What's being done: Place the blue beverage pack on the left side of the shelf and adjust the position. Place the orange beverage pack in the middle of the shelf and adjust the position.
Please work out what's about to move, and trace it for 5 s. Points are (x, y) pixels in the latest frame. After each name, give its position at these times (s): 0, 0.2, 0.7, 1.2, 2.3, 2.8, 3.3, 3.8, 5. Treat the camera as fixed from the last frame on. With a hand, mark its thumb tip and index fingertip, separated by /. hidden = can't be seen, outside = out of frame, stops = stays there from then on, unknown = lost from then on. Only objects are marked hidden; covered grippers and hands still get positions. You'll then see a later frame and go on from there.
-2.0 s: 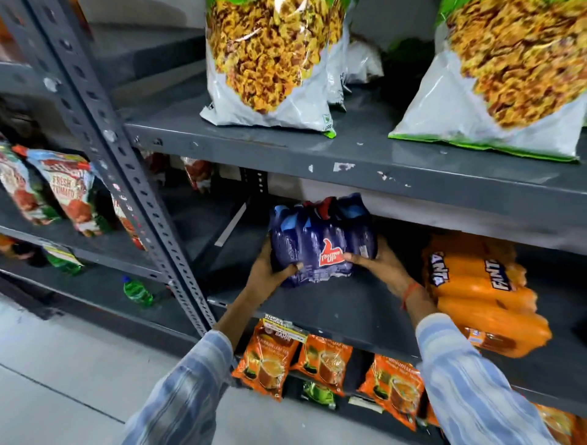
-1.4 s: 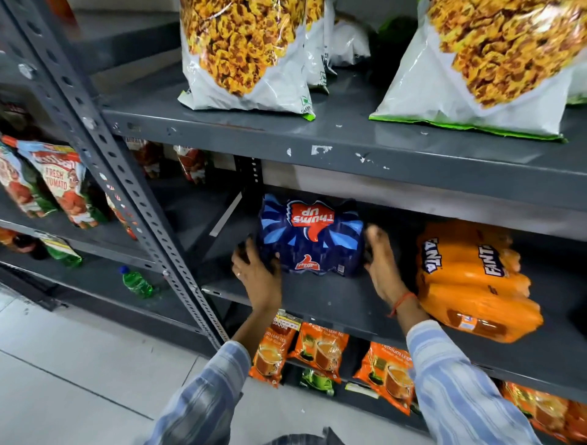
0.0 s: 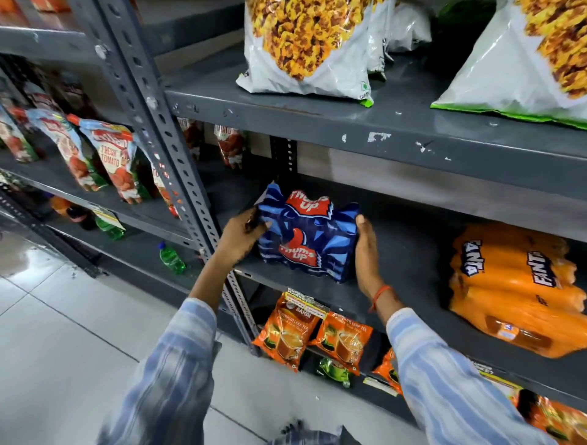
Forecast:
blue Thums Up bottle pack: (305, 233) (302, 241) (302, 244) (270, 238) stops
orange Fanta bottle pack: (518, 289) (518, 289) (518, 289) (518, 289) (538, 282) (537, 279) (552, 296) (537, 304) (537, 320)
left hand: (267, 228)/(263, 216) (258, 236)/(254, 229) (258, 236)/(249, 223) (437, 280)/(410, 248) (537, 290)/(486, 266) outside/(530, 252) (539, 265)/(520, 251) (510, 305)/(486, 255) outside
right hand: (353, 219)/(345, 222) (352, 229)/(346, 227) (351, 233)/(346, 231) (461, 262)/(479, 245) outside outside/(586, 317) (579, 326)/(574, 312) outside outside

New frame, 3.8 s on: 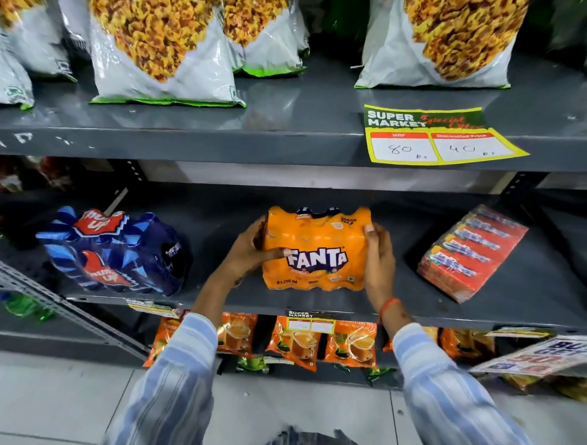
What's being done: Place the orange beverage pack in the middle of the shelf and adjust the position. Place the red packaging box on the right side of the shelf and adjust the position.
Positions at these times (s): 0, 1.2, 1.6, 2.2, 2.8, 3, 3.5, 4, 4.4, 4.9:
orange Fanta bottle pack: (316, 250) (311, 263) stops
red shrink-wrapped carton pack: (472, 253) (437, 249) (425, 244) (439, 255) (432, 258) (432, 258) (433, 270) (441, 284) (419, 281) (436, 279)
left hand: (289, 256)/(277, 219) (468, 279)/(425, 257) (467, 269)/(443, 270) (486, 269)/(437, 250) (510, 270)/(512, 231) (496, 279)/(472, 240) (465, 284)/(455, 248) (471, 302)/(459, 266) (448, 301)/(422, 265) (463, 298)/(424, 249)
right hand: (369, 229)/(363, 228) (487, 244)/(504, 228) (512, 233)/(516, 238) (582, 250)/(558, 253) (498, 293)/(494, 287) (548, 267)/(552, 264) (578, 268)/(570, 269) outside/(584, 281) (579, 286)/(558, 279) (578, 285)/outside

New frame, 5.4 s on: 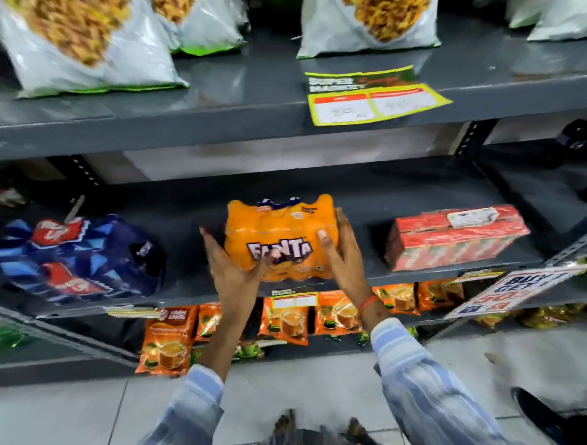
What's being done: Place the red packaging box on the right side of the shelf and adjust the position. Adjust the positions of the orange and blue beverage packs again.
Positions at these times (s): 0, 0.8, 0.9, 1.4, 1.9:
blue Thums Up bottle pack: (81, 259) (81, 259) (81, 259) (128, 254) (176, 251)
left hand: (276, 252)/(223, 227) (238, 241)/(187, 214) (204, 235)/(152, 210) (47, 256)/(13, 257) (88, 260)/(41, 253)
right hand: (321, 233)/(336, 210) (294, 213)/(316, 186) (250, 214)/(267, 184) (91, 263)/(121, 225) (126, 256)/(152, 219)

